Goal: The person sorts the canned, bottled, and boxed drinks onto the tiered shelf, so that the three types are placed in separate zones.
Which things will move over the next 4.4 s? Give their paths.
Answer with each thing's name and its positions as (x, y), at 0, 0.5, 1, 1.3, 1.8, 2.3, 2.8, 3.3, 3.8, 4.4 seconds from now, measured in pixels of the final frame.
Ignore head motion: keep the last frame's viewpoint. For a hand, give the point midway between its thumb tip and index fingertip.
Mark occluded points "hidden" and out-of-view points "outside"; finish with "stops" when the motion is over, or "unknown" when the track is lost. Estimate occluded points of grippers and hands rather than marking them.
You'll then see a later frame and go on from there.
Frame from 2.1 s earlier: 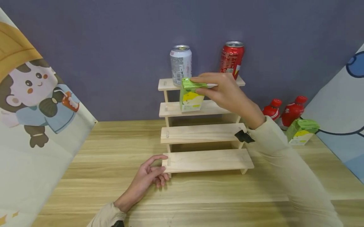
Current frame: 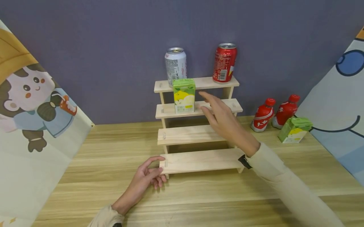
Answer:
right hand: (202, 101) (220, 117) (245, 125) (263, 124) (284, 120) (300, 120) (304, 122) (297, 124) stops

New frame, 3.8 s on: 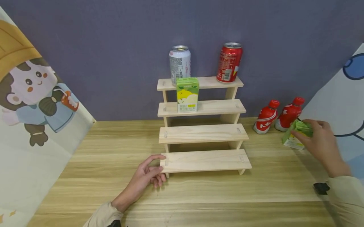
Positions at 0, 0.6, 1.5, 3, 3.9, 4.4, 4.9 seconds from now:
green and yellow juice carton: (297, 134) (297, 134) (297, 133) (282, 120) (254, 105) (231, 97) (221, 94)
right hand: (303, 127) (303, 127) (303, 127) (284, 114) (253, 97) (230, 88) (220, 83)

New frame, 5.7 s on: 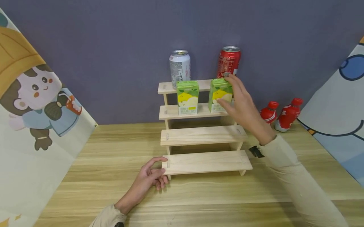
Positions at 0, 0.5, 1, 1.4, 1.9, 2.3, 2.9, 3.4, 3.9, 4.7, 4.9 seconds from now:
small red bottle: (268, 115) (268, 115) (268, 115) (268, 115) (268, 115) (268, 115) (263, 117) (263, 117) (265, 117) (259, 116) (258, 114)
right hand: (224, 88) (229, 91) (235, 101) (248, 104) (263, 103) (269, 104) (270, 108) (270, 109) (270, 110) (264, 107) (264, 106)

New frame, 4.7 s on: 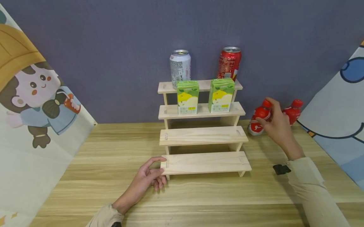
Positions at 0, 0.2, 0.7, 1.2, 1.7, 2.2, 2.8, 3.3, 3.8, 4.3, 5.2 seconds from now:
small red bottle: (260, 117) (259, 116) (259, 112) (261, 109) (260, 110) (256, 113) (233, 116) (212, 117) (195, 119) (183, 121) (182, 120)
right hand: (265, 109) (264, 107) (264, 104) (267, 101) (266, 102) (260, 105) (239, 110) (213, 109) (195, 110) (181, 113) (182, 113)

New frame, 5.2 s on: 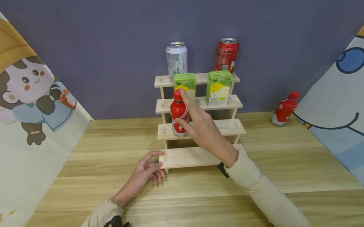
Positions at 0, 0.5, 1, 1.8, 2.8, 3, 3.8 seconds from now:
right hand: (180, 106) (189, 111) (214, 106) (258, 87) (286, 92) (288, 94) (291, 98)

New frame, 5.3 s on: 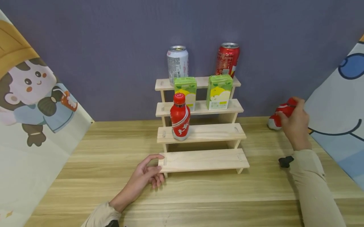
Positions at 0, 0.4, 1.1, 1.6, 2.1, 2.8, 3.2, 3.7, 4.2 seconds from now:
small red bottle: (282, 114) (280, 112) (277, 106) (274, 103) (274, 104) (261, 114) (247, 116) (229, 115) (223, 111)
right hand: (291, 104) (288, 101) (285, 95) (281, 92) (275, 92) (260, 99) (248, 102) (234, 105) (229, 105)

